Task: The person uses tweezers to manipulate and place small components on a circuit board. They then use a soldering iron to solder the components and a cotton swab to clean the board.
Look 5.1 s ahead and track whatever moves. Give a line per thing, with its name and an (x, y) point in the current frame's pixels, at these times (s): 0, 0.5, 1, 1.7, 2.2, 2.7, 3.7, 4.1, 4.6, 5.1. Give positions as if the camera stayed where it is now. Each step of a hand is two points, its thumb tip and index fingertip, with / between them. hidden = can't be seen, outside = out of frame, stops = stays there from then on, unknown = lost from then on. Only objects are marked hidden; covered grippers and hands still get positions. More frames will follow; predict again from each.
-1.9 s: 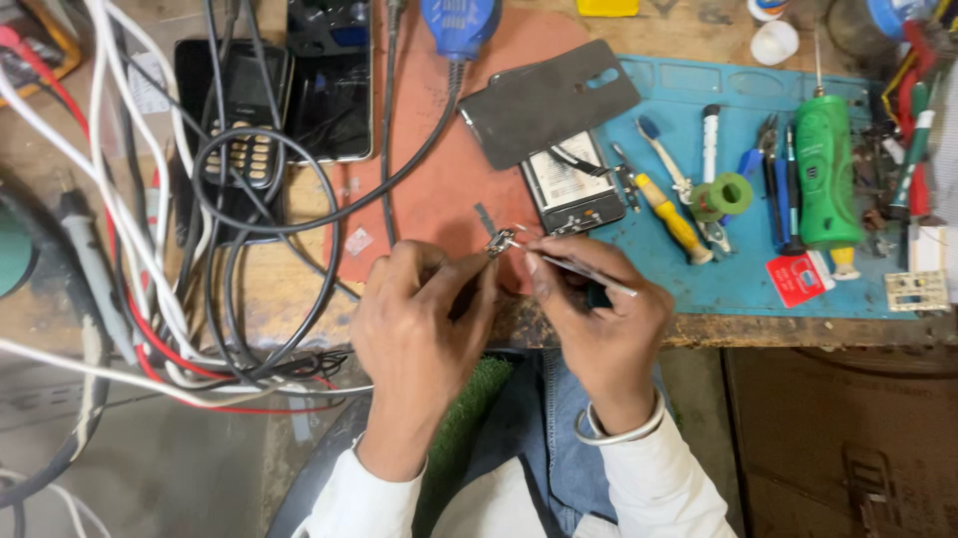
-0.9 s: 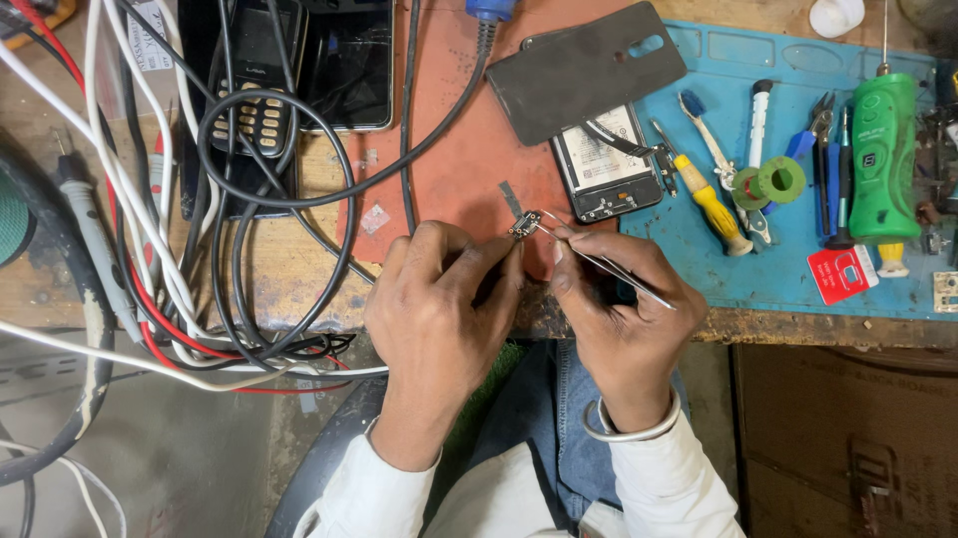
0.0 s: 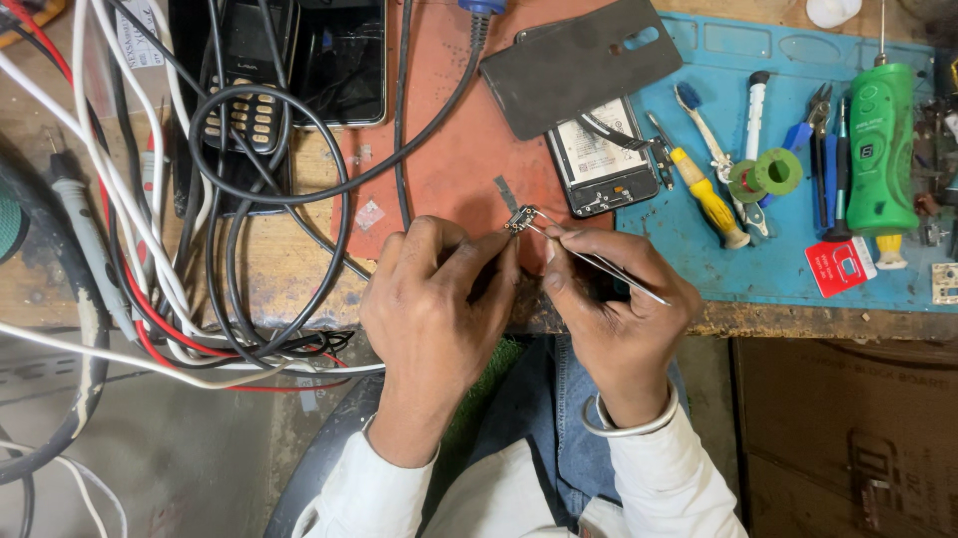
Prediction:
right hand: (552, 250)/(568, 232) (552, 252)/(569, 233) (568, 239)/(587, 219) (556, 245)/(577, 228) stops

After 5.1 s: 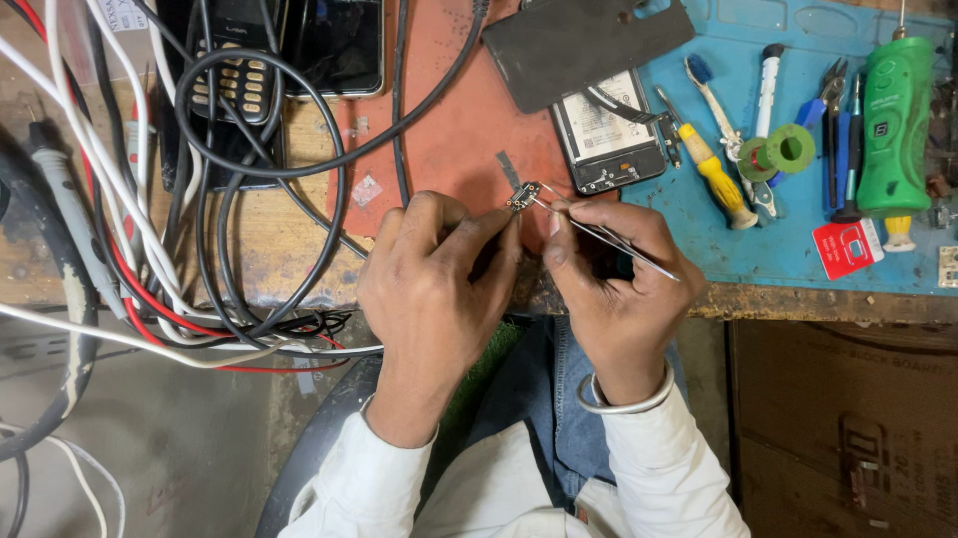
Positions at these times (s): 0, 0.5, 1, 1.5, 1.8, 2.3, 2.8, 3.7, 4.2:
curved metal tweezers: (611, 239) (608, 237) (611, 241) (609, 245) (633, 249) (636, 246) (626, 250) (621, 257) (625, 261)
right hand: (558, 227)/(583, 208) (559, 224)/(582, 209) (559, 224)/(584, 208) (555, 232)/(581, 213) (575, 230)/(603, 221) (582, 228)/(619, 208) (568, 236)/(605, 220) stops

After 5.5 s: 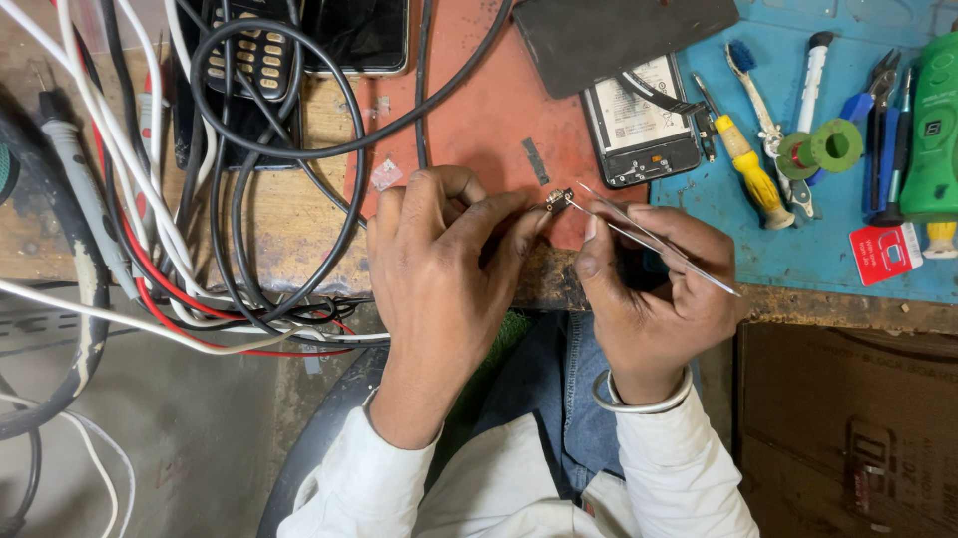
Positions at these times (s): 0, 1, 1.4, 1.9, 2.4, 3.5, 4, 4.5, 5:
small black circuit board: (557, 200) (541, 206) (534, 206) (539, 203) (530, 203) (533, 191) (529, 195) (537, 202) (533, 188)
curved metal tweezers: (656, 245) (666, 235) (654, 241) (647, 247) (647, 249) (740, 167) (638, 244) (631, 252) (649, 210)
left hand: (538, 220)/(520, 188) (500, 211)/(504, 175) (543, 219)/(488, 189) (555, 223)/(499, 170) (520, 219)/(520, 159) (521, 212)/(505, 190) (525, 217)/(503, 198) (526, 236)/(510, 207) (531, 227)/(514, 171)
right hand: (597, 223)/(649, 207) (600, 222)/(647, 208) (595, 224)/(640, 203) (584, 227)/(633, 200) (585, 228)/(630, 203) (675, 217)/(726, 164) (598, 226)/(625, 206) (583, 232)/(600, 205) (594, 216)/(631, 194)

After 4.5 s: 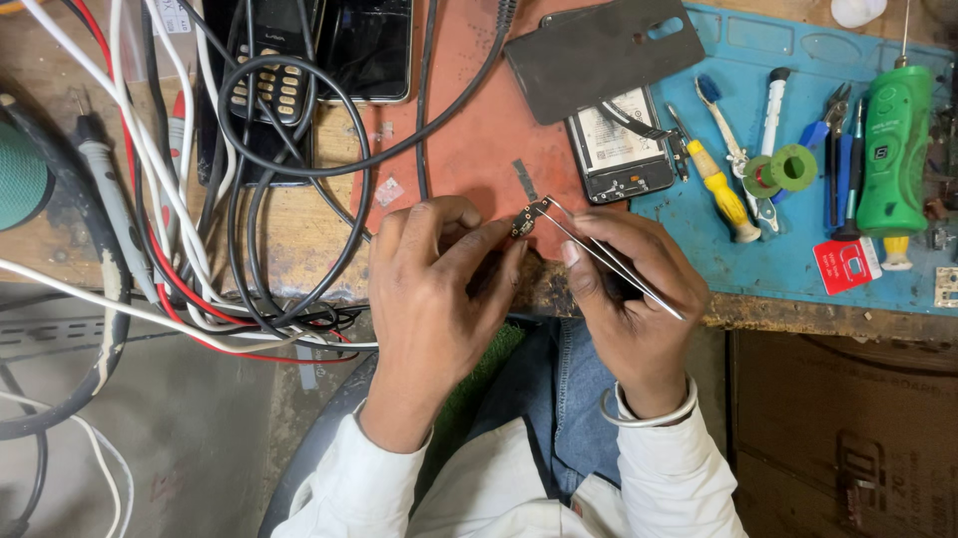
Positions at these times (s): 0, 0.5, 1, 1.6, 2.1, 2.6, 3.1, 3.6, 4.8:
small black circuit board: (528, 218) (525, 205) (528, 207) (525, 208) (518, 206) stops
curved metal tweezers: (617, 265) (631, 227) (631, 219) (617, 222) (831, 220) (780, 232) (655, 88) (628, 24) (540, 160)
opened smartphone with exposed battery: (618, 143) (618, 143) (618, 143) (618, 143) (618, 143) (618, 143) (599, 103) (586, 40) (583, 45)
black phone back cover: (603, 55) (603, 55) (603, 55) (603, 55) (603, 55) (603, 55) (600, 20) outside outside
green solder spool: (783, 170) (783, 170) (783, 170) (783, 170) (783, 170) (783, 170) (783, 170) (783, 170) (760, 163)
left hand: (518, 249)/(504, 222) (524, 242)/(508, 190) (523, 242)/(509, 195) (521, 239)/(509, 193) stops
right hand: (572, 246)/(587, 221) (582, 231)/(616, 211) (580, 231)/(622, 207) (570, 230)/(606, 208) (788, 275)/(773, 245) (685, 244)/(749, 248) (592, 167)/(661, 129) (566, 102)/(638, 86) (742, 184)/(776, 144)

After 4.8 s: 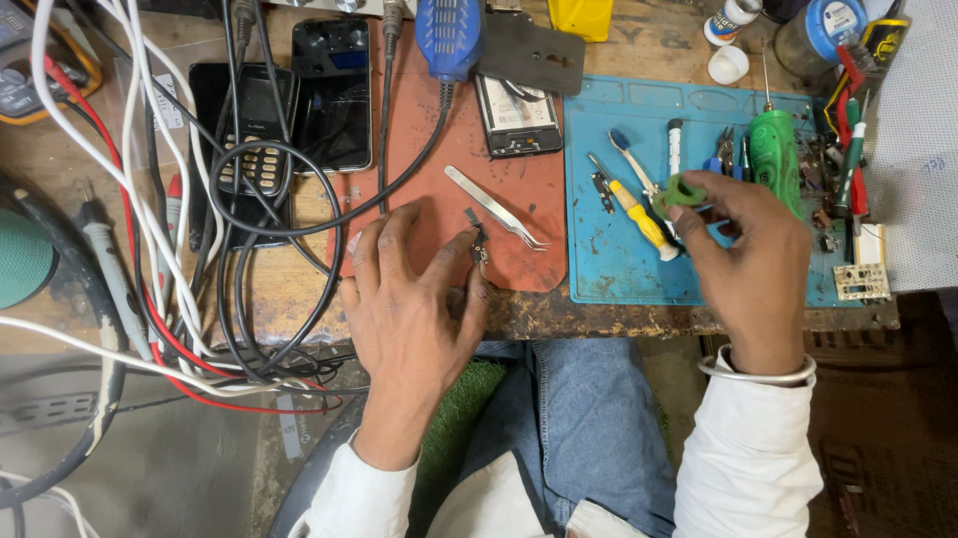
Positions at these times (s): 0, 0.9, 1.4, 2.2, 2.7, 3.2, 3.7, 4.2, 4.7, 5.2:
green solder spool: (681, 194) (659, 115) stops
green electric tool with metal tip: (775, 157) (790, 159) (887, 166) (844, 165) (839, 172) (835, 150) (888, 153) (882, 82) (731, 38) (624, 7)
right hand: (672, 214)/(694, 178) (783, 166)/(831, 142) (946, 165)/(863, 151) (906, 141)/(833, 140) (846, 111)/(833, 129) (759, 176)/(844, 116) (849, 136)/(885, 124) (942, 43)/(876, 64) unknown

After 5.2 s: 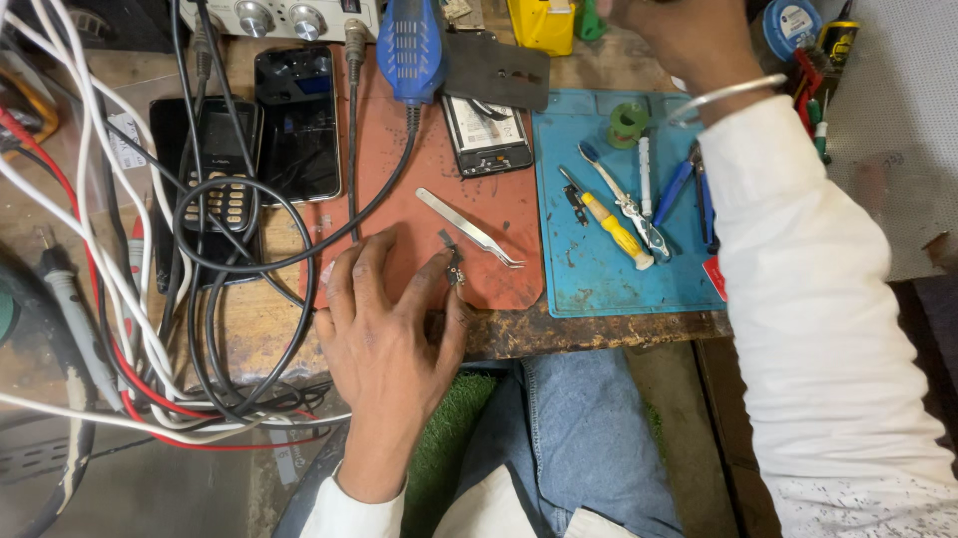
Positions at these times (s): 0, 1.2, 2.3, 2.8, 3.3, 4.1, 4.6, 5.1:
small black circuit board: (454, 267) (434, 267) stops
bunch of red and green hand tools: (816, 112) (871, 163) (645, 161) stops
black and yellow glue tube: (835, 45) (811, 128) (707, 108) stops
short yellow screwdriver: (758, 228) (758, 228) (730, 223) (705, 244) (705, 232) stops
thin piece of solder wire: hidden hidden hidden hidden hidden (816, 178) (766, 168) (764, 170)
left hand: (455, 295)/(442, 256) (433, 295)/(422, 254) (428, 295)/(416, 258) (430, 292)/(415, 256) (427, 289)/(414, 254) (427, 295)/(414, 257) stops
right hand: (603, 2)/outside (851, 145)/(880, 129) (739, 201)/(766, 182) (686, 240)/(708, 201) (816, 203)/(819, 187) (782, 172)/(813, 156) (785, 174)/(808, 149) (802, 175)/(789, 152)

